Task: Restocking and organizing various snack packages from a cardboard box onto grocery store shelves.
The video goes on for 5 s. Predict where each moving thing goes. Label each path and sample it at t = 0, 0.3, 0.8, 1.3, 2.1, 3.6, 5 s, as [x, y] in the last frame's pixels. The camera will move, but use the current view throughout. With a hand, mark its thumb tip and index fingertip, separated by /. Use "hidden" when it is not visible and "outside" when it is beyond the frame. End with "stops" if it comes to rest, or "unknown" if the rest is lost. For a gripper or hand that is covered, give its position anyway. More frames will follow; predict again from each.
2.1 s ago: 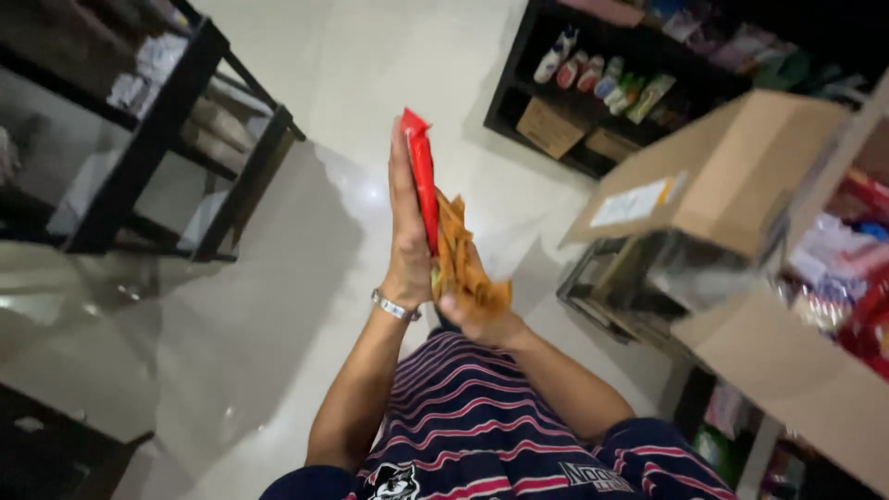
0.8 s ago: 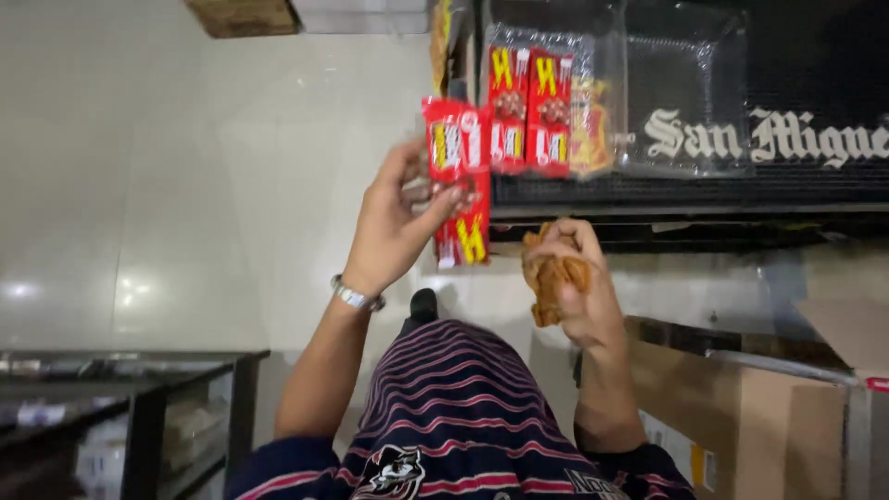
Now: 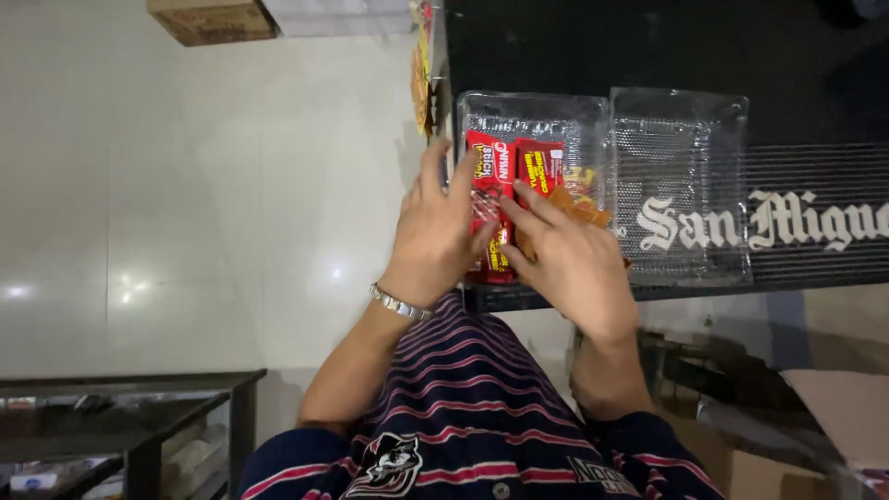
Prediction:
orange cloth: [576, 215] [559, 222] [547, 241] [571, 268] outside outside outside
left hand: [492, 222]/[468, 151] [490, 235]/[474, 175] [488, 255]/[489, 211] [490, 266]/[486, 208] outside outside outside
right hand: [509, 252]/[510, 202] [498, 261]/[508, 200] [517, 232]/[539, 189] [558, 252]/[574, 212] outside outside outside

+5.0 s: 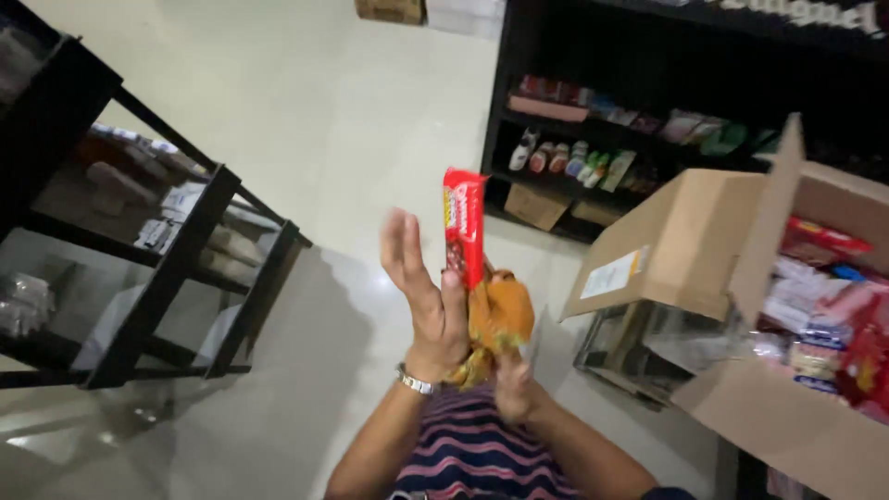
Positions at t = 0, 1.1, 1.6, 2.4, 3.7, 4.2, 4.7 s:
orange cloth: [497, 322] [551, 52] [593, 26] outside outside outside [585, 32]
red Nissin stick wafer pack: [465, 233] [549, 8] [578, 2] outside outside outside outside
left hand: [452, 270]/[408, 220] [537, 31]/outside outside outside outside outside outside
right hand: [541, 322]/[506, 287] [546, 43]/[551, 21] [585, 18]/[590, 10] outside outside outside [577, 26]/[610, 38]

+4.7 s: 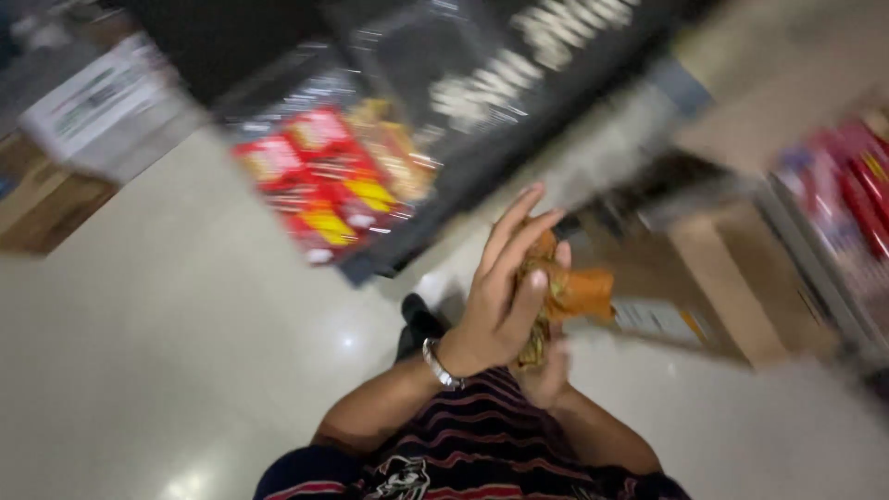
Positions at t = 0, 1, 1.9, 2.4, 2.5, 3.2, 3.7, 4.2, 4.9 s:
orange cloth: [558, 294] outside outside outside outside outside outside [629, 381] [514, 236]
red Nissin stick wafer pack: hidden hidden outside [869, 153] outside [886, 408] outside [638, 433] [443, 302]
left hand: [540, 268]/[555, 212] outside outside [876, 185]/[834, 156] outside outside/[846, 396] outside outside/[602, 424] [417, 333]/[412, 295]
right hand: [579, 326]/[561, 254] outside outside outside outside outside outside [643, 415]/[597, 368] [542, 234]/[513, 219]

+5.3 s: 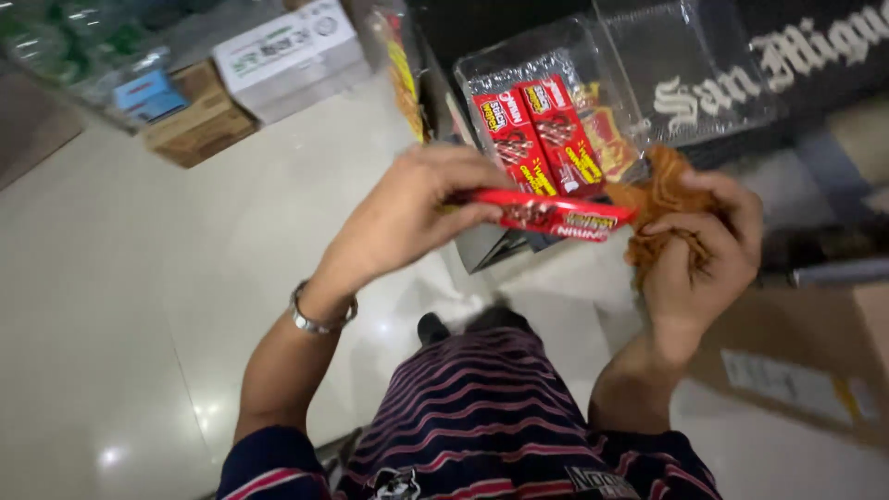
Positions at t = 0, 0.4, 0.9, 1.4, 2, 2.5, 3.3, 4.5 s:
orange cloth: [667, 215] [658, 212] [648, 161] [643, 156] [638, 149] [683, 385] outside outside
red Nissin stick wafer pack: [545, 214] [579, 144] [681, 109] [586, 99] [586, 122] stops
left hand: [496, 219]/[511, 186] [531, 121]/[560, 93] [595, 90]/[618, 60] [556, 51]/[584, 51] [556, 37]/[594, 13] [603, 399]/[690, 364] outside outside
right hand: [678, 233]/[663, 219] [628, 189]/[687, 169] [634, 141]/[679, 133] [587, 131]/[600, 115] [619, 141]/[671, 122] [684, 437]/[718, 424] outside outside

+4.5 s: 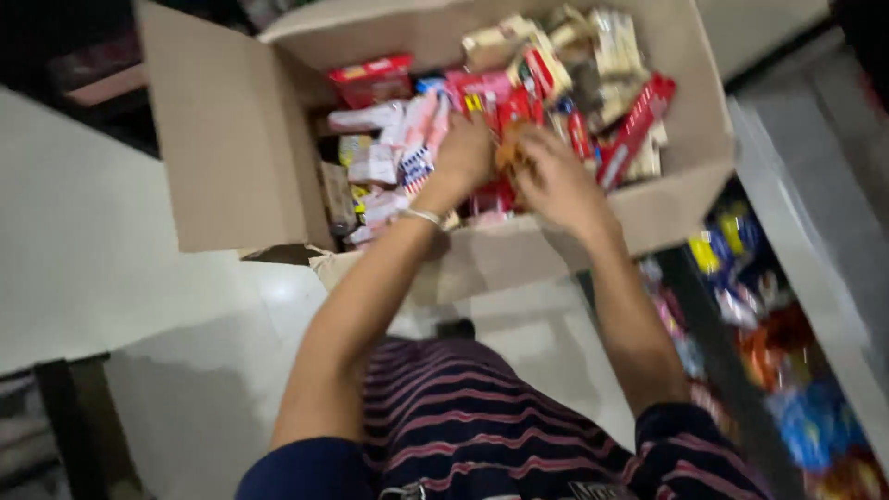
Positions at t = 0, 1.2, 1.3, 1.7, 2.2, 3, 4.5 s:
orange cloth: [510, 150] [338, 328] [310, 374] [228, 386] [104, 334] outside outside
red Nissin stick wafer pack: [481, 118] [338, 205] [247, 242] [34, 416] outside outside outside
left hand: [490, 151]/[473, 120] [344, 266]/[342, 231] [235, 294]/[238, 249] [37, 483]/outside outside outside outside
right hand: [522, 172]/[511, 135] [336, 344]/[332, 278] [300, 399]/[307, 345] [223, 379]/[189, 352] [108, 325]/[96, 298] outside outside

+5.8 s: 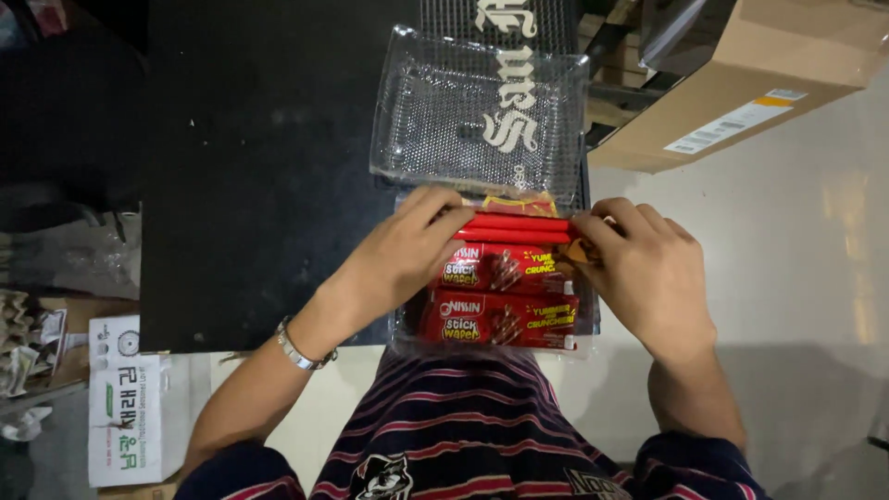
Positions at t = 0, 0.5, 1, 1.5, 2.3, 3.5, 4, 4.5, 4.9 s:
orange cloth: [583, 250] [690, 305] outside outside outside outside outside outside outside
left hand: [456, 250]/[472, 213] [623, 456]/[662, 415] outside outside outside outside outside outside outside
right hand: [570, 252]/[579, 223] [703, 279]/[722, 272] outside outside outside outside outside outside outside

